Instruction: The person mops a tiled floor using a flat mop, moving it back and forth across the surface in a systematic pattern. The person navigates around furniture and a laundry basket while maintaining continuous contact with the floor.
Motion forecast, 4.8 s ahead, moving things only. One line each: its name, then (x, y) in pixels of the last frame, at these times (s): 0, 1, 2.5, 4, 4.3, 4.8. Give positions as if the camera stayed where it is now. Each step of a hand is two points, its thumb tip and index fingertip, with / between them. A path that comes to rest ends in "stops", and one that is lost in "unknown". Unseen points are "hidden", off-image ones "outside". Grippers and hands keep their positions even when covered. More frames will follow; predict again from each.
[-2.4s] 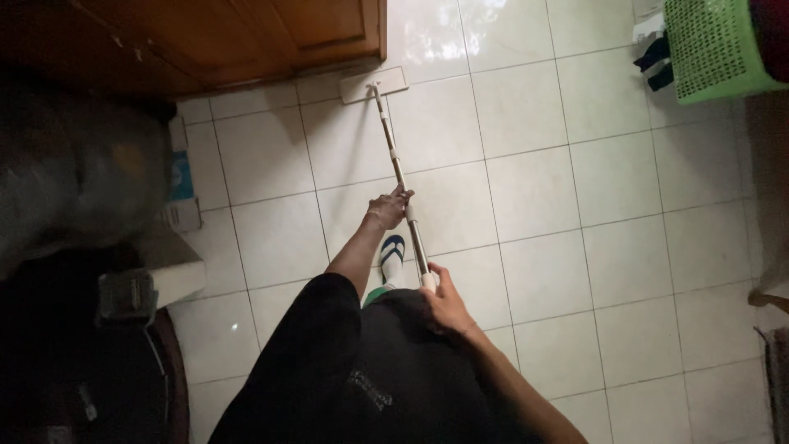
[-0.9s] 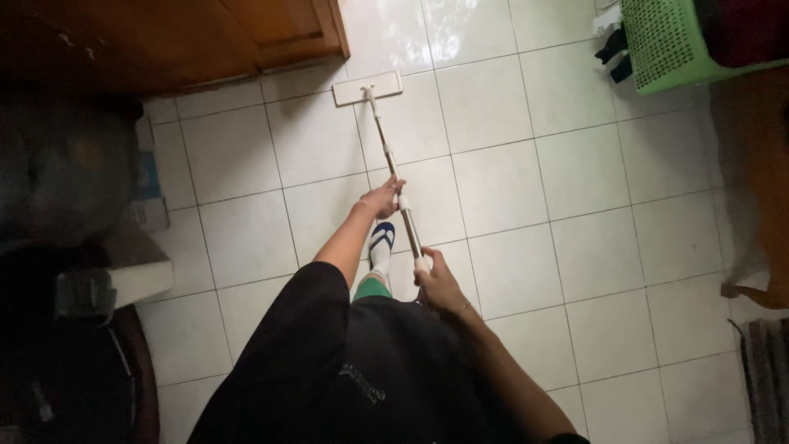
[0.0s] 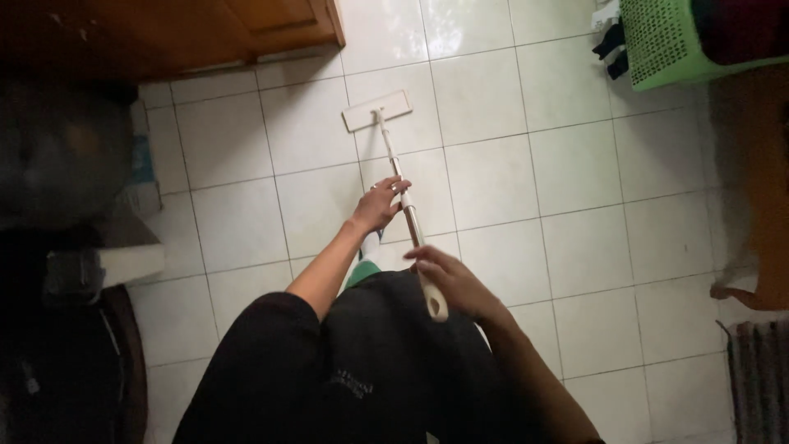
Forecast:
flat mop with metal handle: (398, 176) (417, 144) (468, 168) outside outside (432, 49)
left hand: (403, 204)/(409, 185) (408, 168)/(418, 152) (454, 183)/(465, 164) (374, 3)/outside (375, 18)/outside (432, 97)/(435, 71)
right hand: (418, 262)/(403, 256) (431, 252)/(456, 267) (513, 260)/(526, 275) (376, 23)/(378, 23) (380, 49)/(384, 49) (465, 148)/(468, 152)

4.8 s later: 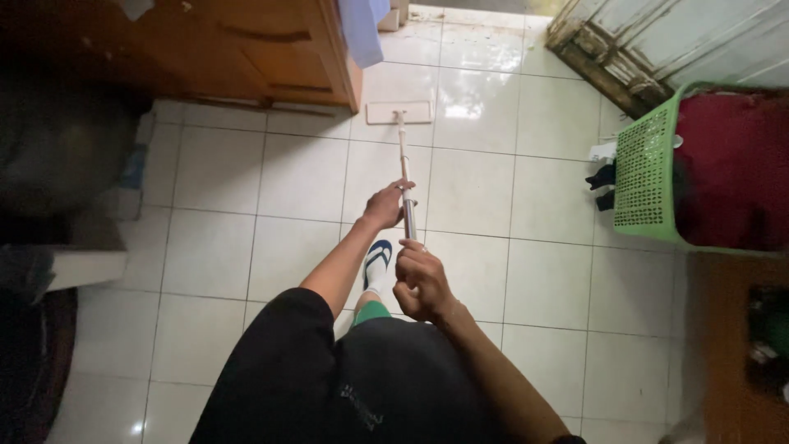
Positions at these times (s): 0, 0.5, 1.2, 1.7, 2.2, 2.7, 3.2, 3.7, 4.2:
flat mop with metal handle: (406, 176) (399, 185) (370, 85) (365, 46) (393, 104) (463, 209) (456, 179) (431, 80) (434, 62)
left hand: (404, 207)/(414, 185) (399, 207)/(406, 188) (374, 130)/(382, 110) (370, 96)/(380, 77) (387, 148)/(400, 129) (449, 237)/(457, 218) (439, 210)/(449, 190) (424, 125)/(431, 110) (426, 111)/(435, 93)
right hand: (403, 281)/(404, 286) (401, 276)/(409, 290) (351, 161)/(357, 170) (342, 117)/(344, 126) (378, 189)/(380, 195) (470, 317)/(475, 324) (460, 279)/(468, 289) (418, 159)/(423, 164) (426, 145)/(430, 149)

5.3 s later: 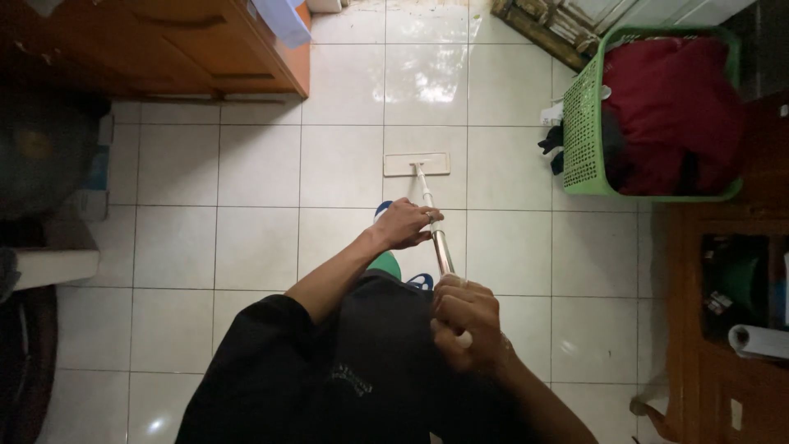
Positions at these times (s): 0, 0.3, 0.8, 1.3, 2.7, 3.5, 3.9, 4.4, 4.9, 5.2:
flat mop with metal handle: (429, 206) (415, 150) (406, 45) (412, 18) (488, 145) outside (489, 4) (552, 150) (607, 210) (580, 151)
left hand: (433, 235)/(440, 218) (411, 188)/(422, 171) (406, 103)/(414, 88) (414, 73)/(419, 59) (467, 181)/(482, 173) (464, 65)/(474, 53) (478, 73)/(484, 65) (549, 187)/(535, 184) (589, 235)/(579, 238) (555, 193)/(556, 187)
right hand: (436, 314)/(455, 330) (402, 252)/(415, 264) (389, 104)/(398, 115) (399, 88)/(406, 95) (504, 243)/(522, 256) (480, 62)/(490, 68) (507, 66)/(517, 75) (621, 229)/(620, 250) (726, 339)/(730, 357) (645, 255)/(652, 272)

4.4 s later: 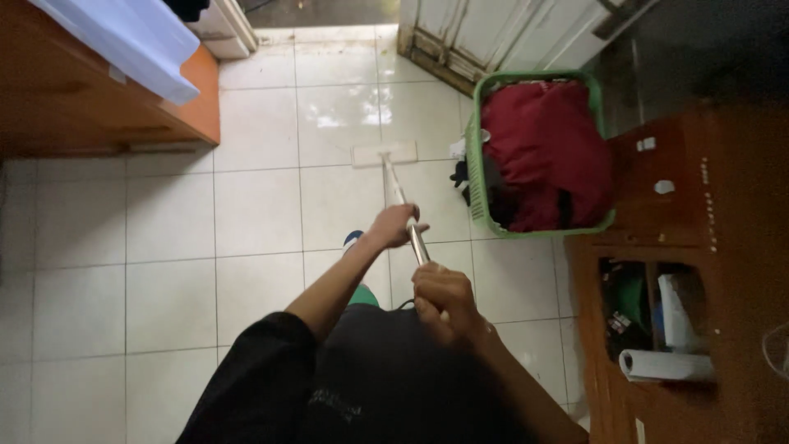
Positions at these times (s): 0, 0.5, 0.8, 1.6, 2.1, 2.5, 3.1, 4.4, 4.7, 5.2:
flat mop with metal handle: (402, 201) (447, 261) (437, 198) (400, 33) (395, 75) (418, 198) (459, 311) (422, 132) (406, 213) (437, 435)
left hand: (426, 227)/(417, 223) (464, 272)/(457, 274) (442, 228)/(443, 222) (419, 73)/(412, 82) (411, 114)/(404, 119) (433, 221)/(426, 221) (474, 326)/(465, 321) (427, 179)/(434, 172) (431, 242)/(422, 240) (464, 423)/(454, 413)
right hand: (415, 297)/(427, 313) (485, 410)/(495, 424) (453, 316)/(465, 329) (411, 88)/(420, 102) (403, 146)/(416, 155) (433, 318)/(451, 322) outside (406, 233)/(410, 240) (405, 346)/(410, 358) outside

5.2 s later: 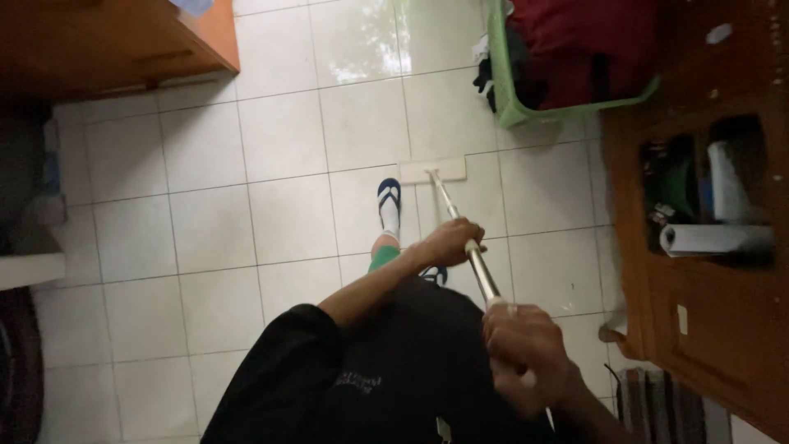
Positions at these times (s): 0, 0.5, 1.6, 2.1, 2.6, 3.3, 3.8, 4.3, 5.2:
flat mop with metal handle: (455, 216) (470, 192) (403, 81) (452, 227) (456, 157) outside outside outside (514, 104)
left hand: (485, 250)/(474, 245) (489, 228)/(484, 231) (428, 129)/(421, 126) (480, 254)/(475, 256) (478, 191)/(473, 190) outside outside (438, 14)/(431, 9) (536, 176)/(516, 173)
right hand: (493, 352)/(514, 367) (489, 333)/(504, 347) (392, 178)/(400, 177) (476, 383)/(486, 391) (480, 276)/(488, 292) outside outside outside/(426, 9) (613, 144)/(644, 162)

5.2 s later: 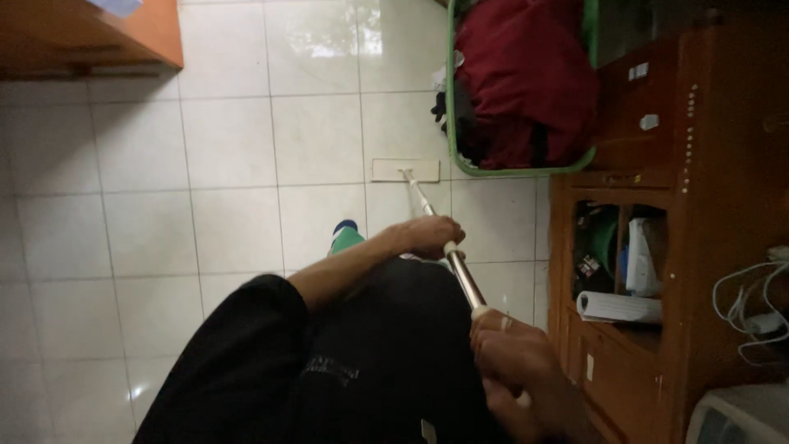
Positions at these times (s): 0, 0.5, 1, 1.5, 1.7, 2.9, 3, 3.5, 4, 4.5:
flat mop with metal handle: (432, 213) (419, 168) (385, 94) (341, 236) (324, 255) (291, 171) (285, 191) (220, 211) (220, 111) (210, 154)
left hand: (465, 258)/(449, 250) (437, 209)/(441, 204) (406, 139)/(403, 132) (399, 259)/(383, 264) (381, 276)/(372, 279) (349, 207)/(338, 203) (346, 222)/(336, 216) (302, 235)/(294, 238) (289, 147)/(284, 143) (293, 181)/(288, 182)
right hand: (480, 354)/(503, 385) (462, 287)/(489, 315) (388, 211)/(396, 215) (322, 412)/(348, 424) outside (250, 302)/(276, 312) (243, 327)/(267, 339) (81, 382)/(142, 371) (146, 229)/(171, 234) (129, 281)/(168, 285)

